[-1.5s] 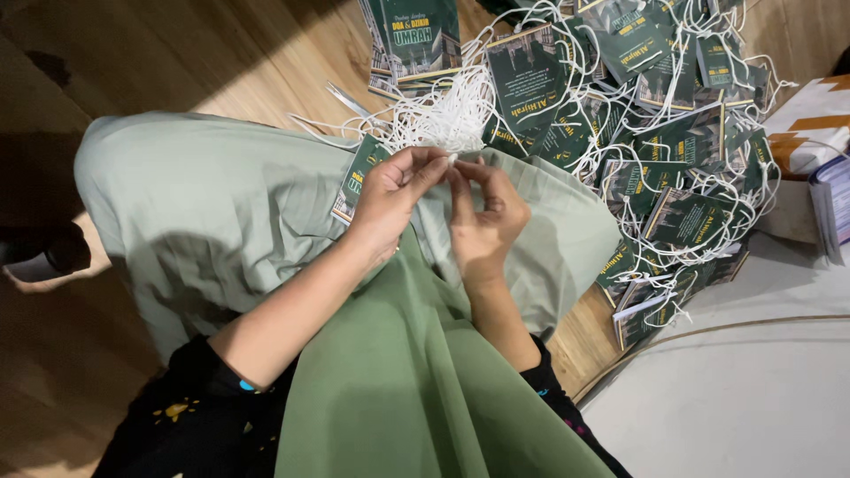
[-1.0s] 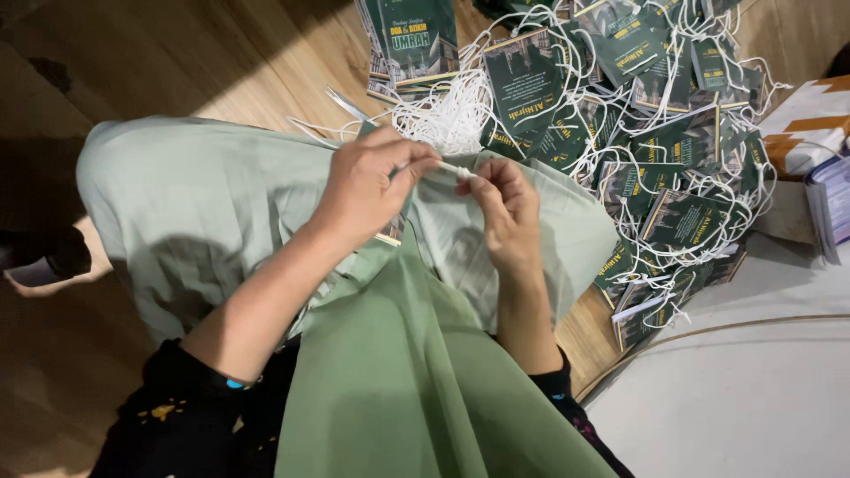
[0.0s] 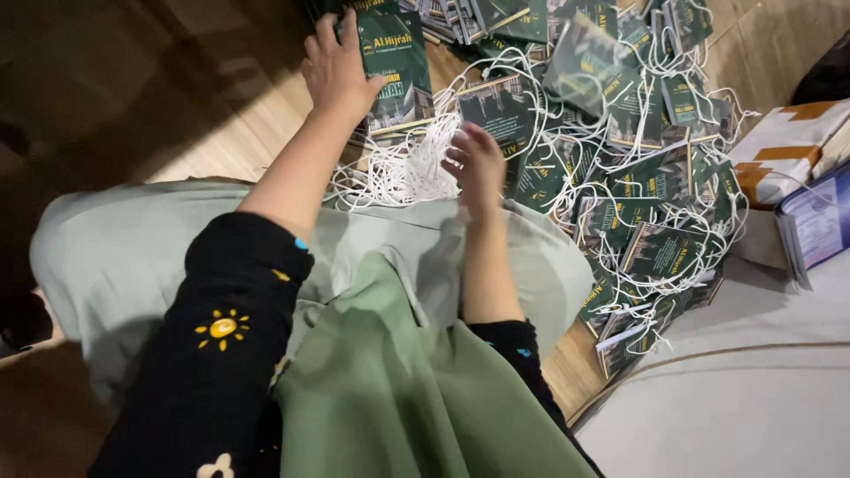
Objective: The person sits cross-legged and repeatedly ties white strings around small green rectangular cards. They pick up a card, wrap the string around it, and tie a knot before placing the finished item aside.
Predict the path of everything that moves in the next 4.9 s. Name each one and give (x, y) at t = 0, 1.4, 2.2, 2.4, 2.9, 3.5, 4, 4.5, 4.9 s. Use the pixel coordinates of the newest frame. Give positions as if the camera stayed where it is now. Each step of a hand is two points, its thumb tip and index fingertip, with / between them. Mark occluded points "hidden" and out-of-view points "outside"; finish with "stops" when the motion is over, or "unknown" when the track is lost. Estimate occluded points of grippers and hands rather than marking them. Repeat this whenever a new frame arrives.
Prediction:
small green booklet: (584, 64) (569, 72) stops
small green booklet: (388, 60) (352, 247) (379, 236) (388, 200) (396, 174) (419, 252) (439, 262) stops
white string: hidden (435, 177) (442, 220) (410, 285) (425, 280) (457, 228) (448, 270) (448, 273) (457, 264)
left hand: (387, 81)/(350, 13) (347, 170)/(377, 172) (374, 214)/(369, 210) (369, 223)/(372, 218) (392, 179)/(378, 137) (427, 238)/(400, 207) (442, 277)/(415, 257) (445, 276)/(424, 264) (440, 278)/(426, 269)
right hand: (456, 135)/(462, 125) (436, 181)/(434, 179) (465, 217)/(472, 204) (424, 227)/(415, 212) (463, 206)/(467, 203) (456, 233)/(465, 228) (456, 274)/(461, 272) stops

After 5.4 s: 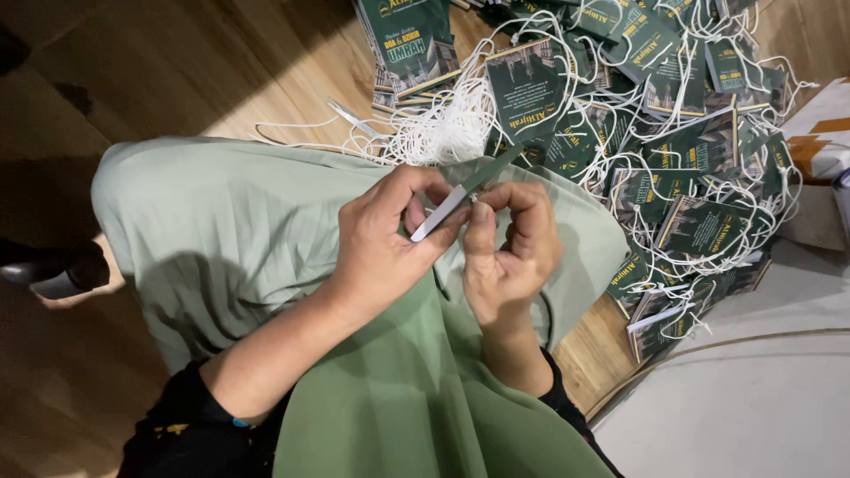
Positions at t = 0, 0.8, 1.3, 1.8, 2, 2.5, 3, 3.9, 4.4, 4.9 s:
small green booklet: (461, 190) (448, 157) (441, 236) (453, 192) (453, 195) (451, 200) (437, 235) (457, 259) (456, 272) (467, 235)
white string: (474, 199) (482, 226) (465, 221) (445, 215) (439, 215) (444, 216) (449, 192) (532, 222) (527, 232) (518, 222)
left hand: (467, 209)/(449, 191) (473, 233)/(470, 193) (429, 219)/(425, 123) (452, 217)/(414, 197) (450, 219)/(414, 200) (456, 220)/(422, 203) (454, 213)/(423, 191) (416, 192)/(411, 209) (416, 208)/(452, 198) (464, 242)/(472, 203)
right hand: (484, 203)/(486, 204) (456, 227)/(490, 192) (521, 212)/(517, 191) (457, 219)/(458, 218) (449, 220)/(454, 217) (451, 217)/(458, 224) (449, 204)/(459, 194) (535, 226)/(545, 223) (531, 233)/(542, 233) (526, 226)/(534, 230)

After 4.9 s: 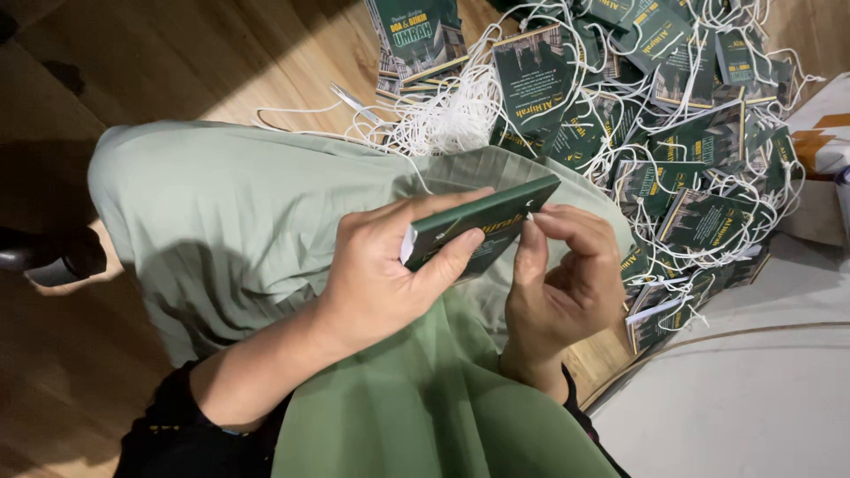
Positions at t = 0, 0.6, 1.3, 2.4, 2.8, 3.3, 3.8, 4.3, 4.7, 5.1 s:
small green booklet: (478, 228) (479, 231) (483, 233) (479, 228) (475, 222) (475, 241) (475, 224) (449, 211) (248, 116) (208, 113)
white string: (530, 215) (525, 205) (523, 217) (519, 208) (516, 212) (521, 256) (515, 211) (465, 250) (455, 224) (475, 240)
left hand: (475, 235)/(484, 195) (467, 257)/(490, 208) (469, 262)/(489, 212) (466, 254)/(484, 209) (471, 233)/(483, 198) (450, 289)/(487, 231) (471, 238)/(480, 204) (433, 222)/(469, 195) (180, 69)/(157, 53) (128, 75)/(120, 52)
right hand: (538, 219)/(546, 224) (524, 204)/(527, 207) (519, 211)/(525, 218) (523, 205)/(525, 209) (520, 212)/(533, 213) (530, 211)/(532, 224) (522, 206)/(532, 208) (518, 202)/(513, 206) (476, 283)/(482, 268) (362, 116)/(364, 111)

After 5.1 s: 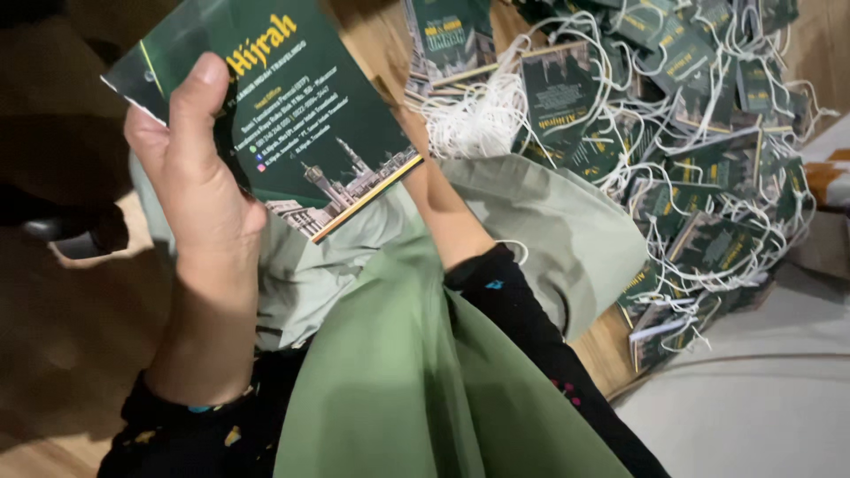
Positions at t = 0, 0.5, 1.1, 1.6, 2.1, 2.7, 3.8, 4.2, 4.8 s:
small green booklet: (272, 106) (220, 95) (307, 115) (435, 190) (466, 215) (482, 222) (447, 208) (500, 240) (504, 251)
white string: (515, 248) (440, 201) (401, 161) (508, 255) (504, 263) (515, 262) (534, 227) (509, 264) (550, 238)
left hand: (206, 64)/(198, 41) (126, 44)/(110, 12) (263, 81)/(258, 74) (433, 176)/(433, 147) (473, 220)/(476, 192) (484, 227)/(490, 204) (500, 266)/(526, 258) (499, 254)/(512, 223) (500, 267)/(525, 250)
right hand: (386, 118)/(387, 114) (423, 120)/(408, 125) (416, 97)/(420, 97) (530, 163)/(537, 155) (522, 191)/(530, 194) (519, 198)/(546, 184) (530, 231)/(554, 184) (529, 228)/(561, 217) (550, 231)/(555, 237)

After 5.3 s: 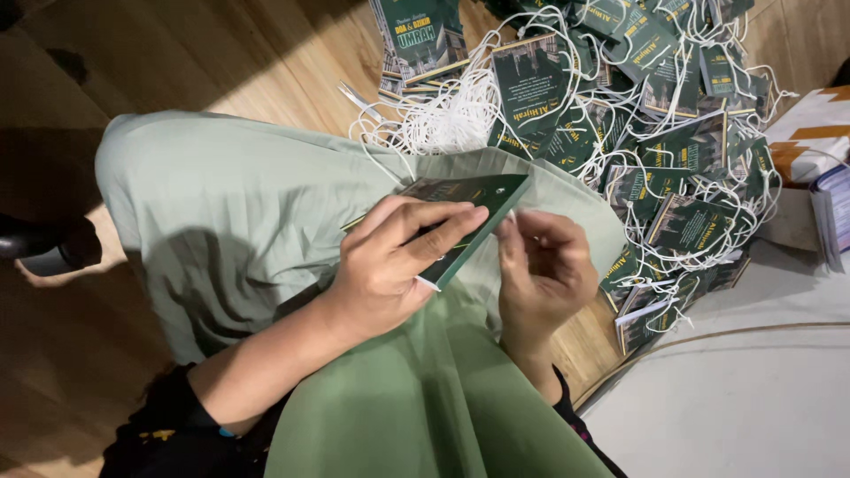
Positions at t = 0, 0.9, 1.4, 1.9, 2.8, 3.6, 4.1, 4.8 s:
small green booklet: (452, 219) (433, 208) (404, 209) (377, 141) (452, 210) (463, 208) (470, 217) (422, 237)
white string: (511, 216) (512, 197) (486, 205) (505, 179) (431, 254) (450, 255) (446, 259) (457, 243)
left hand: (457, 235)/(480, 217) (464, 235)/(495, 225) (440, 285)/(482, 221) (384, 108)/(360, 103) (437, 216)/(438, 177) (450, 237)/(459, 196) (444, 248)/(465, 203) (387, 234)/(425, 232)
right hand: (508, 221)/(530, 220) (532, 198)/(544, 164) (494, 193)/(493, 194) (700, 234)/(758, 219) (510, 194)/(521, 181) (511, 189)/(518, 187) (513, 197)/(522, 198) (520, 220)/(509, 206)

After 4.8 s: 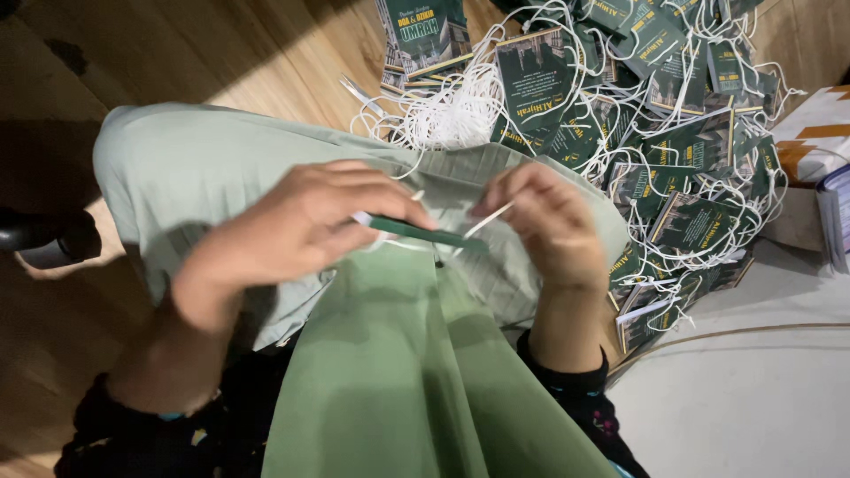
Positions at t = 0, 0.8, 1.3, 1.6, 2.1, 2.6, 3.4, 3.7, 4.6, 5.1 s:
small green booklet: (422, 234) (402, 250) stops
white string: (458, 239) (392, 274) (419, 235) (425, 228) (426, 257) (461, 239) (458, 225) (481, 198) (489, 208) (496, 210)
white string: hidden hidden (410, 148) (469, 158) (474, 164) (446, 129) (381, 46) stops
left hand: (387, 230)/(426, 228) (364, 250)/(368, 257) (415, 120)/(408, 115) (467, 159)/(470, 154) (470, 189)/(471, 185) (434, 42)/(410, 62) (461, 188)/(455, 196) (473, 208)/(486, 206) (490, 211)/(503, 205) (493, 216)/(502, 209)
right hand: (523, 216)/(511, 202) (402, 261)/(393, 247) (470, 173)/(476, 170) (483, 161)/(489, 146) (483, 187)/(492, 155) (608, 184)/(612, 180) (476, 182)/(486, 158) (481, 199)/(491, 191) (503, 209)/(509, 202) (502, 211)/(504, 203)

